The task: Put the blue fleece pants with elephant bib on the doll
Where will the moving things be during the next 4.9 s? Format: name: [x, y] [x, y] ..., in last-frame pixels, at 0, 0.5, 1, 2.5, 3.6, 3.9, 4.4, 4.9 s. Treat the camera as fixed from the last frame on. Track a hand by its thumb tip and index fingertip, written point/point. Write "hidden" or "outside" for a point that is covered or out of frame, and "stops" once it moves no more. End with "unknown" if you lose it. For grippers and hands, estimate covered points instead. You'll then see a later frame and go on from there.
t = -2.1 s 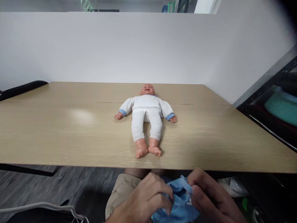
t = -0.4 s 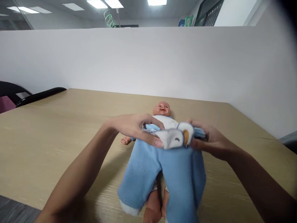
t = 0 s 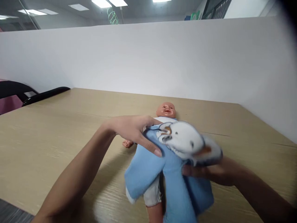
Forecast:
blue fleece pants with elephant bib: [171, 166] [175, 168] [184, 174] [177, 205] [164, 194] [163, 195] [166, 169] [171, 181]
left hand: [159, 158]/[161, 144] [160, 160]/[150, 147] [167, 155]/[164, 153] [164, 192]/[163, 177] [148, 188]/[150, 183] [147, 186]/[148, 172] [146, 162]/[150, 152] [147, 155]/[146, 144]
right hand: [181, 173]/[168, 151] [189, 170]/[172, 153] [200, 177]/[181, 162] [176, 190]/[174, 187] [165, 192]/[157, 174] [161, 195]/[155, 185] [165, 173]/[162, 156] [184, 176]/[174, 167]

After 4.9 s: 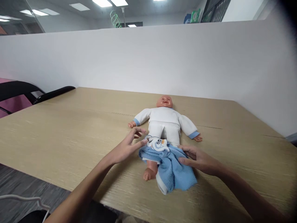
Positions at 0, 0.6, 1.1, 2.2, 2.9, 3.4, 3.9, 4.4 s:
blue fleece pants with elephant bib: [168, 161] [172, 160] [177, 161] [177, 157] [180, 166] [183, 178] [181, 172] [181, 170]
left hand: [148, 140]/[148, 134] [177, 147]/[173, 142] [179, 152]/[175, 149] [173, 157]/[175, 158] [179, 161]/[181, 150] [172, 184]/[178, 154] [177, 173]/[174, 150] [174, 173]/[177, 149]
right hand: [179, 157]/[171, 152] [182, 159]/[176, 160] [191, 163]/[181, 160] [193, 154]/[177, 152] [185, 171]/[186, 158] [188, 187]/[186, 177] [188, 179]/[180, 169] [187, 181]/[183, 170]

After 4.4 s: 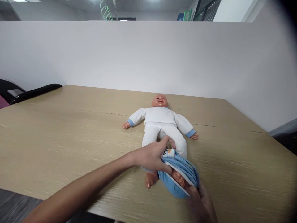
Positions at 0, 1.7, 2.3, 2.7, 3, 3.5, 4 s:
blue fleece pants with elephant bib: [178, 170] [162, 149] [160, 147] [160, 141] [161, 144] stops
left hand: [173, 175]/[175, 149] [148, 144]/[146, 140] [148, 130]/[145, 126] [152, 120]/[149, 117] [150, 124]/[147, 130] [143, 131]/[143, 132] [144, 125]/[145, 127]

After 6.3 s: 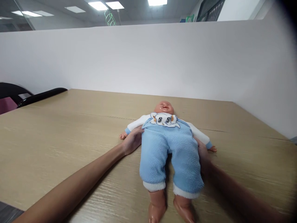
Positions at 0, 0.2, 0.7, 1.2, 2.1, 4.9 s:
blue fleece pants with elephant bib: [169, 147] [166, 149] [165, 150] [164, 147] [166, 145] [161, 146]
left hand: [147, 131]/[150, 130] [144, 129]/[148, 126] [148, 124]/[150, 122] [148, 119]/[148, 122] [143, 121]/[144, 121] [149, 107]/[149, 111]

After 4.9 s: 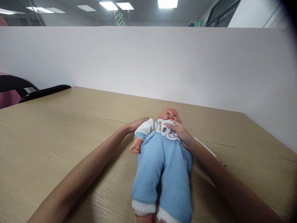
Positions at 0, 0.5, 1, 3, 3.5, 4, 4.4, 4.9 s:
baby doll in white outfit: [165, 141] [166, 143] [166, 143] hidden hidden [164, 145] [164, 145] [166, 147]
left hand: [153, 114]/[153, 118] [146, 137]/[147, 129] [136, 132]/[132, 125] [188, 133]/[183, 132] [178, 127]/[181, 124] [179, 129]/[182, 127] [181, 131]/[181, 129] [179, 131]/[178, 130]
right hand: [164, 124]/[163, 122] [166, 125]/[167, 125] [193, 149]/[195, 140] unknown

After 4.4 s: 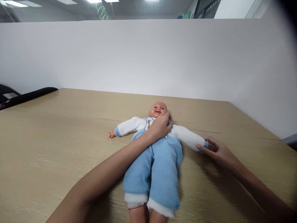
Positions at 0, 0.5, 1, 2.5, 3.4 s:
left hand: [171, 123]/[171, 121] [168, 123]/[167, 122] [140, 130]/[138, 133] [142, 129]/[140, 134] [184, 138]/[185, 126]
right hand: [197, 144]/[197, 140] [194, 145]/[195, 134] [175, 136]/[175, 141] [176, 139]/[177, 136] [197, 141]/[201, 125]

